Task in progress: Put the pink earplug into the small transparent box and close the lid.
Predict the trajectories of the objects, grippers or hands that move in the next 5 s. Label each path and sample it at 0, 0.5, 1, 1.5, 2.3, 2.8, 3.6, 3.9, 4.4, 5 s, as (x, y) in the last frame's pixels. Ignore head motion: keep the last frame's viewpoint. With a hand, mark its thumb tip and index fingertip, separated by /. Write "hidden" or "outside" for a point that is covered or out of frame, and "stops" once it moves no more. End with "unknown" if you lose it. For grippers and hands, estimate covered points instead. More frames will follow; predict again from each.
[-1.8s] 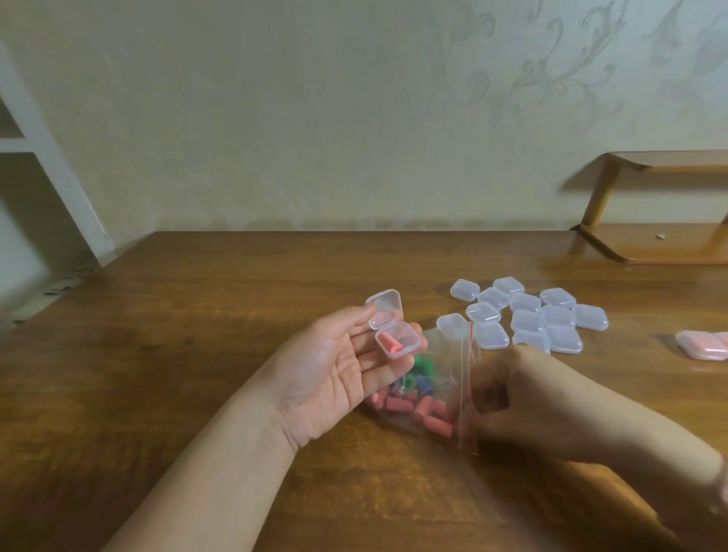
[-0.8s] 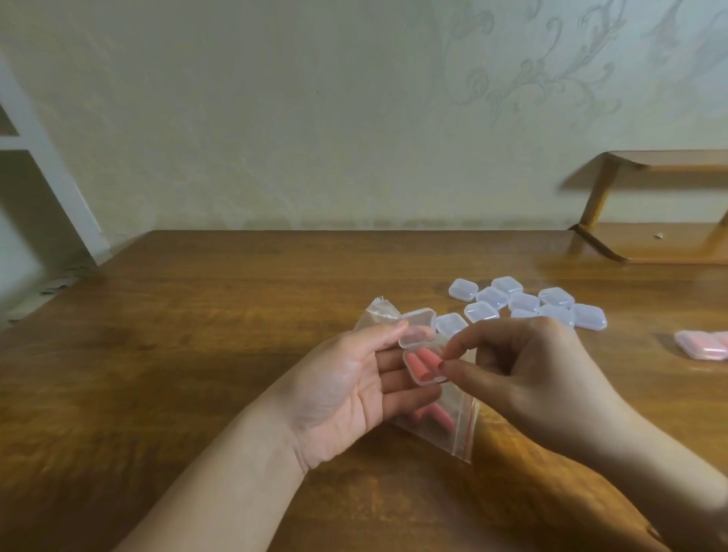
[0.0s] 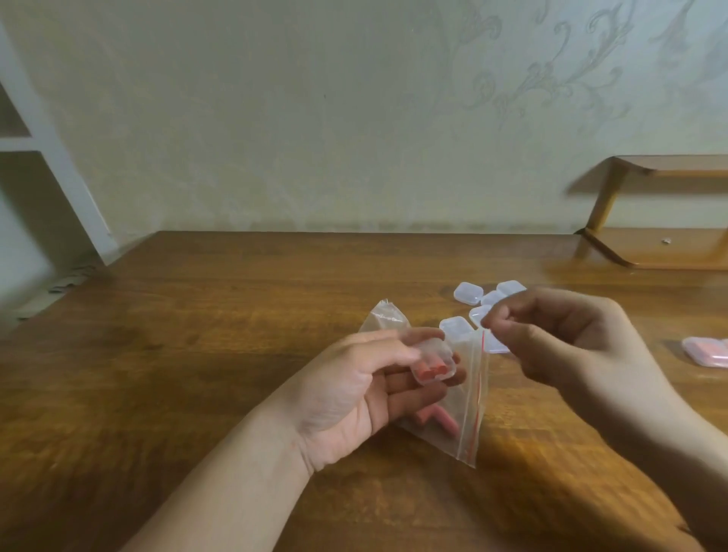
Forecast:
small transparent box: (432, 361) (443, 367) (539, 319) outside stops
small transparent box: (554, 348) (554, 348) (554, 348) (554, 348) (546, 349) (536, 324) (443, 328) (467, 358) (353, 310) (390, 329)
pink earplug: (446, 421) (446, 421) (446, 421) (446, 421) (446, 421) (446, 421) (446, 421) (444, 422) (440, 423) (495, 353)
left hand: (431, 352)/(450, 338) (448, 390)/(442, 287) (581, 337)/(580, 293) outside (448, 336)/(455, 347) (406, 302)/(417, 318) (435, 320)/(462, 309) (469, 367)/(492, 343) (349, 276)/(374, 282) (382, 290)/(416, 303)
right hand: (487, 320)/(482, 333) (440, 370)/(440, 360) (561, 314)/(555, 304) outside (522, 348)/(529, 323) (541, 335)/(539, 307) (463, 334)/(464, 333) (465, 303)/(468, 308) (427, 429)/(448, 420) (492, 350)/(496, 348)

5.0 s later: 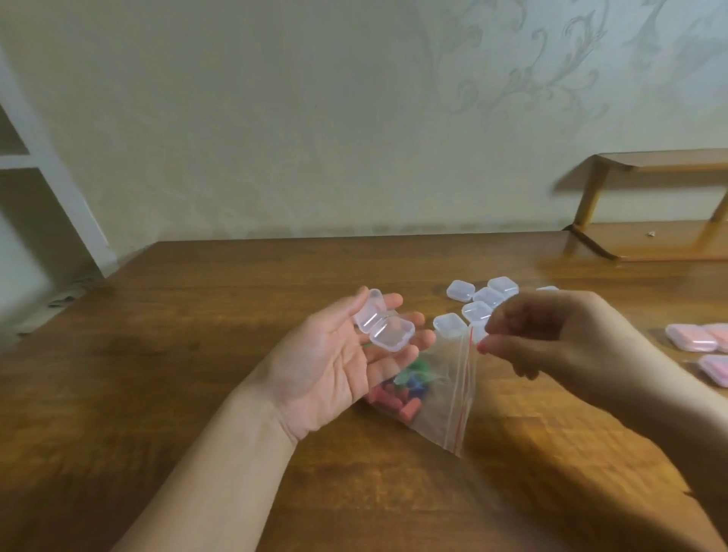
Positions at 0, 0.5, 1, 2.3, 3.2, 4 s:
small transparent box: (384, 326) (416, 353) (408, 349) (357, 326) (375, 322) (429, 354)
pink earplug: (485, 345) hidden hidden (368, 332) (375, 330) (430, 367)
pink earplug: (389, 399) hidden hidden (375, 397) (490, 326) (444, 363)
zip bag of colored earplugs: (419, 387) (419, 387) (419, 387) (397, 377) (435, 405) (435, 405)
left hand: (375, 288)/(408, 300) (414, 313)/(462, 331) (409, 315)/(455, 330) (345, 300)/(369, 306) (360, 298)/(392, 291) (425, 322)/(461, 321)
right hand: (481, 341)/(484, 339) (411, 354)/(415, 337) (411, 361)/(405, 355) (371, 412)/(383, 396) (488, 327)/(495, 337) (433, 356)/(440, 351)

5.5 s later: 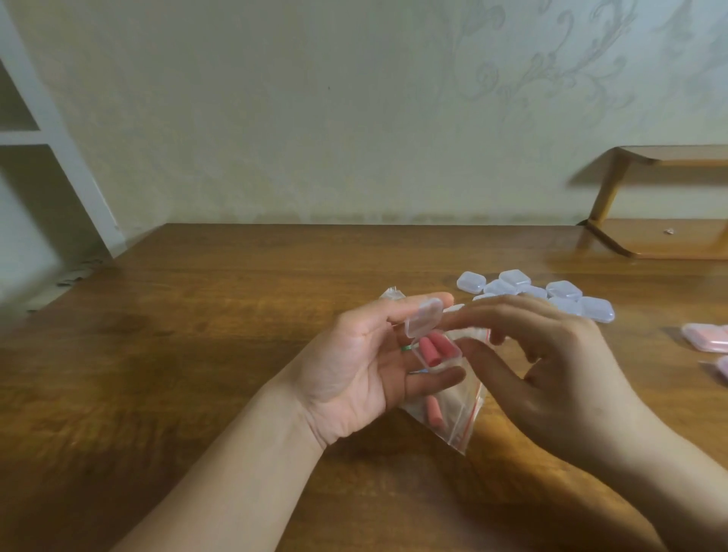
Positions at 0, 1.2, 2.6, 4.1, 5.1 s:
small transparent box: (431, 339) (530, 301) outside hidden hidden
small transparent box: (495, 326) (495, 326) (495, 326) (439, 329) (350, 298)
left hand: (429, 302)/(466, 307) (525, 333)/(510, 283) (526, 344)/(526, 340) (449, 314)/(462, 297) (337, 258)/(374, 270)
right hand: (465, 340)/(444, 327) (512, 300)/(512, 290) (620, 351)/(621, 349) (458, 328)/(466, 334) (461, 412)/(457, 406)

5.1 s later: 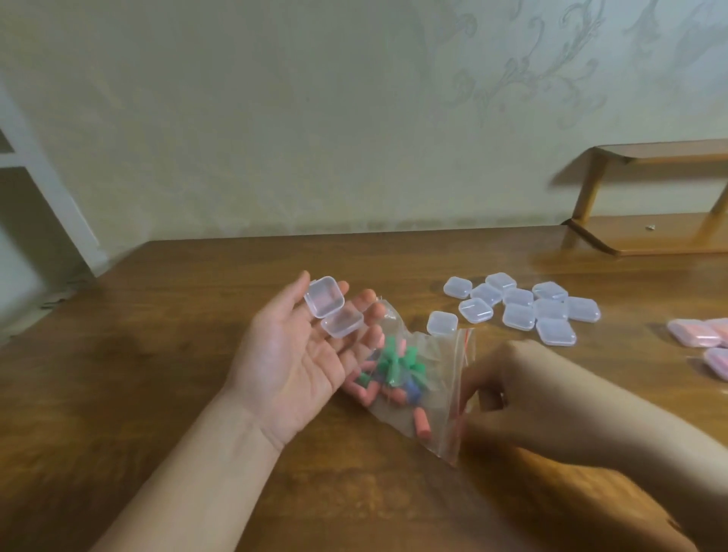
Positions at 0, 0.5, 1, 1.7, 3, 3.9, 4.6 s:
small transparent box: (334, 310) (343, 319) (400, 346) (345, 322) (386, 339) (389, 332) (426, 360)
pink earplug: (422, 422) (425, 410) (410, 351) (350, 338) (393, 356) (397, 346) hidden
pink earplug: hidden hidden hidden hidden (452, 348) (411, 324) hidden
left hand: (315, 271)/(355, 281) (315, 275)/(364, 294) (377, 287)/(423, 314) (319, 270)/(366, 291) (369, 288)/(406, 305) (369, 298)/(407, 292) (435, 362)/(418, 285)
right hand: (447, 423)/(444, 417) (417, 400)/(427, 400) (414, 356)/(419, 365) (482, 402)/(487, 417) (451, 360)/(466, 365) (413, 340)/(415, 329) (425, 390)/(410, 341)

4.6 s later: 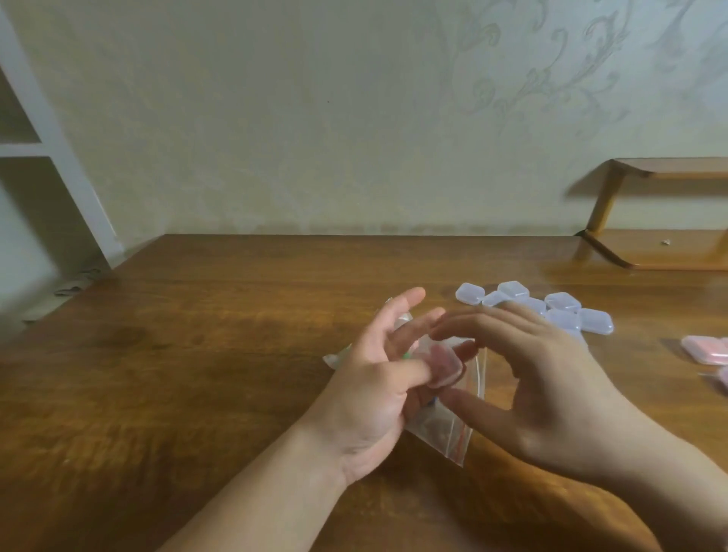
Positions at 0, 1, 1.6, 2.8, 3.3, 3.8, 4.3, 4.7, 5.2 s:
small transparent box: (441, 364) outside outside outside outside outside hidden hidden hidden
small transparent box: (454, 329) (454, 329) (454, 329) (454, 329) (454, 329) (454, 329) (482, 301) (429, 324) (432, 327)
left hand: (450, 367)/(436, 290) (725, 370)/(693, 313) outside outside (720, 403)/(703, 360) (364, 304)/(372, 302) (385, 295)/(395, 305) (425, 326)/(454, 315) (417, 302)/(464, 309)
right hand: (441, 393)/(428, 344) outside/(727, 300) outside outside outside (462, 330)/(446, 284) (473, 318)/(468, 278) (442, 342)/(444, 312) (446, 333)/(433, 296)

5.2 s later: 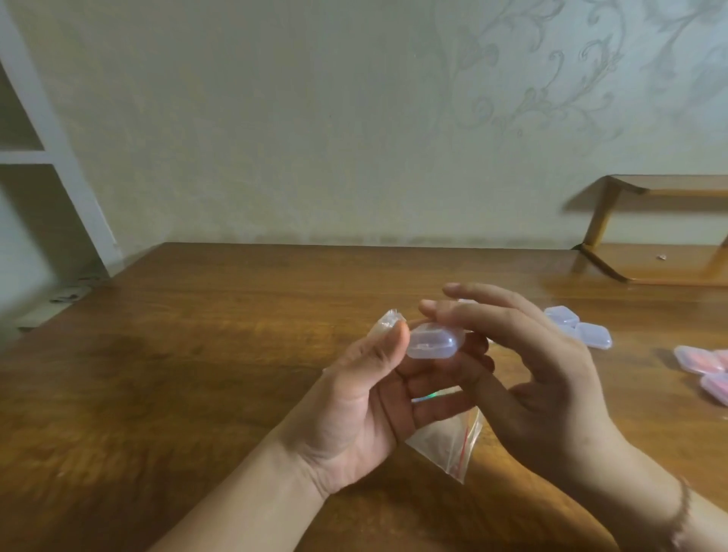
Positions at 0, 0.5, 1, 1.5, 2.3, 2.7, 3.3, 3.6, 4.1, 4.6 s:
small transparent box: (433, 341) (429, 335) (436, 344) (324, 321) (330, 328) (324, 325) (324, 325) (323, 315) (392, 336) (390, 337)
pink earplug: hidden hidden hidden hidden hidden hidden (363, 398) (434, 409) (399, 344) hidden
zip bag of colored earplugs: (444, 430) (444, 430) (444, 430) (444, 430) (404, 381) (395, 371) (396, 370) (409, 389) (419, 423) (419, 423)
left hand: (421, 318)/(466, 324) (424, 336)/(443, 314) (445, 360)/(448, 327) (345, 306)/(352, 297) (348, 305)/(353, 318) (343, 294)/(350, 316) (295, 283)/(349, 319) (286, 277)/(350, 305) (358, 307)/(424, 335) (358, 304)/(438, 344)
right hand: (448, 348)/(435, 311) (440, 348)/(447, 329) (460, 331)/(458, 338) (459, 372)/(466, 392) (388, 413)/(419, 415) (373, 397)/(422, 401) (361, 405)/(415, 411) (424, 400)/(464, 411) (388, 350)/(400, 369) (409, 360)/(406, 372)

